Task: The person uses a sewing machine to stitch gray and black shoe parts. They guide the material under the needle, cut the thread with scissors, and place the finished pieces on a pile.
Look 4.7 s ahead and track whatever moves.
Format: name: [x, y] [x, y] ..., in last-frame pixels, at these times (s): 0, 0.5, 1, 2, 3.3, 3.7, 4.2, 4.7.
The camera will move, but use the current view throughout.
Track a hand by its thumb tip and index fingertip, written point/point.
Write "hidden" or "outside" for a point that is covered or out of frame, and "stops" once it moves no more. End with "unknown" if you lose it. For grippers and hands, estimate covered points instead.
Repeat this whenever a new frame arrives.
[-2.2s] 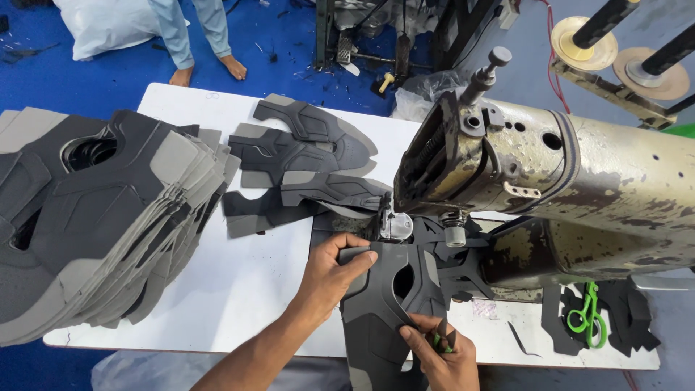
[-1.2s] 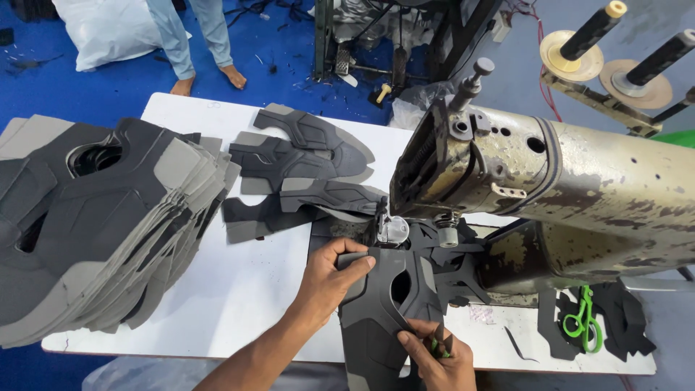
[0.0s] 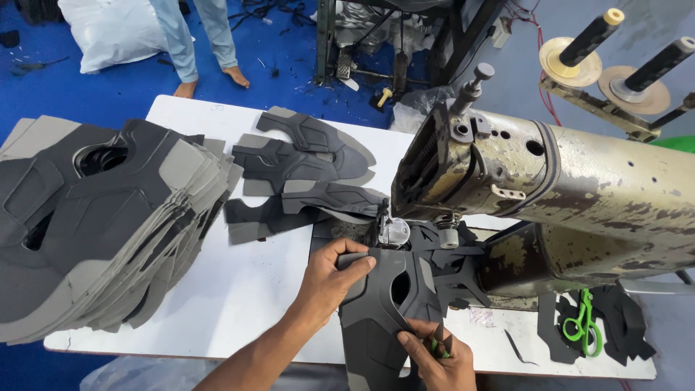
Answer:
gray and black shoe upper: [389, 315] [389, 314] [389, 314] [389, 312] [384, 301] [384, 297] stops
small green thread snips: [439, 345] [439, 344] [439, 346] [438, 343] [434, 328] [433, 324] [439, 319] [437, 316]
left hand: [372, 261]/[370, 257] [373, 262]/[370, 259] [372, 262]/[370, 258] [374, 259]/[371, 255] [373, 242]/[368, 238] [373, 236]/[370, 234] [375, 236]/[375, 231] [378, 248]/[365, 220]
right hand: [406, 336]/[409, 326] [408, 337]/[409, 327] [406, 337]/[409, 326] [405, 335]/[407, 325] [399, 321]/[401, 312] [399, 317]/[401, 308] [403, 312]/[405, 305] [401, 309]/[403, 302]

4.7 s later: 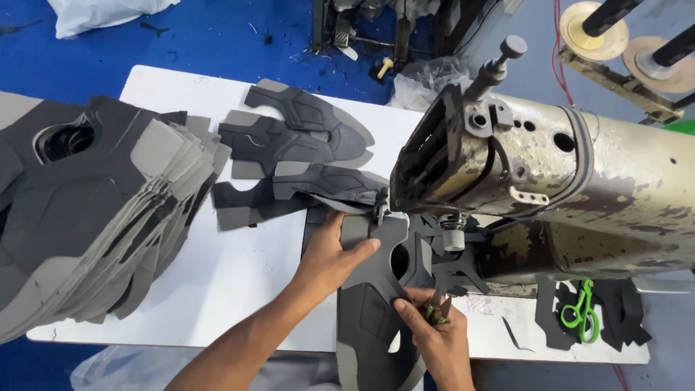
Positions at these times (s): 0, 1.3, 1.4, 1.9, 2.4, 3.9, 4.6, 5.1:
small green thread snips: [438, 311] [439, 284] [439, 284] [437, 281] [439, 279] [434, 281] [430, 282] [434, 287]
left hand: [377, 242]/[364, 211] [377, 242]/[366, 213] [374, 242]/[366, 215] [378, 254]/[363, 223] [380, 254]/[371, 218] [387, 262]/[367, 217] stops
right hand: [400, 303]/[403, 295] [403, 282]/[402, 276] [402, 282]/[401, 276] [401, 280]/[401, 274] [404, 279]/[402, 274] [402, 281]/[399, 281] stops

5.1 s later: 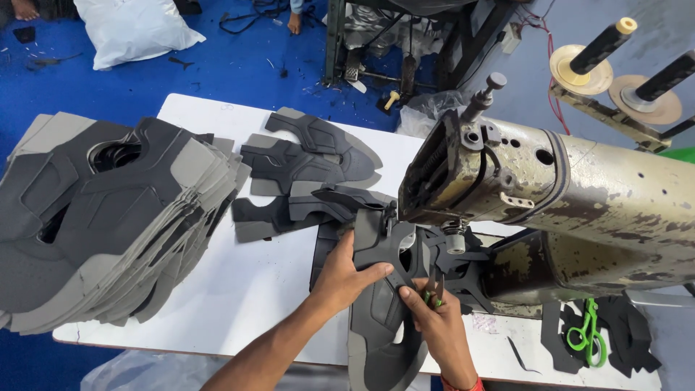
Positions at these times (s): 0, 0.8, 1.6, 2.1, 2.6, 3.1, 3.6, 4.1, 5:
gray and black shoe upper: [391, 289] [384, 282] [386, 281] [390, 289] [390, 290] [386, 286] [376, 268] [352, 258] [339, 265]
small green thread snips: [433, 294] [434, 293] [437, 293] [445, 288] [433, 282] [432, 278] [429, 259] [410, 258] [406, 261]
left hand: [390, 267]/[370, 232] [388, 265]/[373, 230] [390, 266]/[374, 230] [387, 264]/[375, 228] [386, 262]/[372, 229] [371, 254]/[371, 240] [374, 231]/[375, 221] [373, 214]/[370, 181] [370, 240]/[365, 202]
right hand: [404, 288]/[401, 290] [405, 286]/[405, 286] [408, 289]/[408, 290] [425, 282]/[410, 283] [403, 284]/[404, 283] [402, 278]/[403, 280] [399, 260]/[401, 266] [385, 250]/[380, 263] [381, 253]/[376, 270]

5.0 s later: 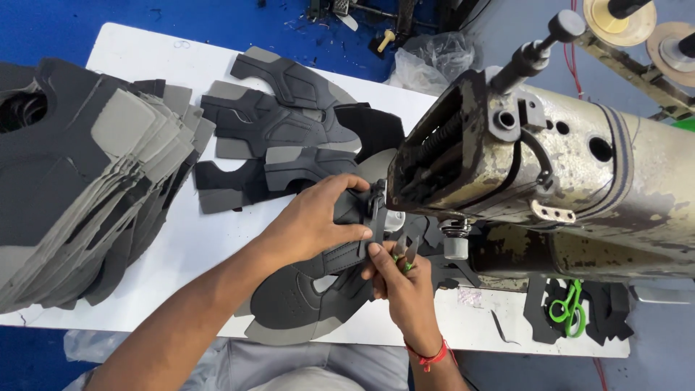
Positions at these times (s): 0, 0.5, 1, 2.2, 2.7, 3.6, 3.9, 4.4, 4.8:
gray and black shoe upper: [328, 258] [329, 263] [330, 256] [387, 245] [399, 243] [385, 253] stops
gray and black shoe upper: [371, 128] [371, 128] [371, 128] [371, 128] [371, 128] [371, 128] [304, 226] [307, 146] [302, 168]
small green thread snips: [405, 257] [405, 253] [407, 248] [446, 314] [464, 300] hidden hidden [401, 321] [315, 223]
left hand: [365, 235]/[361, 186] [368, 232]/[364, 185] [366, 236]/[376, 188] [374, 207]/[365, 164] [372, 214]/[348, 181] [281, 193]/[285, 151] [310, 243]/[312, 195] [288, 180]/[290, 124] [252, 206]/[268, 143]
right hand: [377, 246]/[370, 265] [377, 242]/[368, 255] [379, 237]/[370, 250] [414, 298]/[411, 305] [428, 283]/[432, 268] [389, 322]/[374, 329] [354, 348]/[347, 353] [356, 321]/[373, 295] [287, 217]/[317, 207]

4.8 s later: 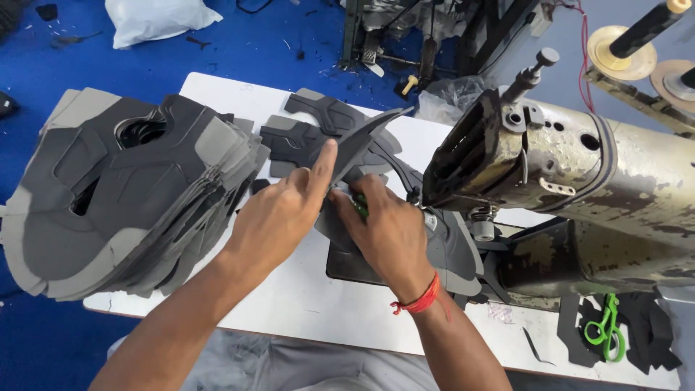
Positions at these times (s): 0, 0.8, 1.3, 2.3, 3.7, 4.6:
gray and black shoe upper: [418, 239] [418, 239] [418, 239] [403, 221] [404, 210] [428, 210]
gray and black shoe upper: [356, 147] [324, 144] [331, 129] stops
small green thread snips: [357, 203] [389, 341] [425, 330] [457, 246] [455, 231] [457, 235]
left hand: [305, 194]/[322, 141] [322, 179]/[324, 165] [335, 198]/[339, 180] [408, 240]/[393, 196] [398, 228]/[391, 203] [407, 234]/[407, 184]
right hand: [336, 197]/[359, 191] [372, 343]/[380, 339] [403, 315]/[408, 304] [429, 238]/[434, 219] [428, 222]/[428, 210] [436, 226]/[435, 215]

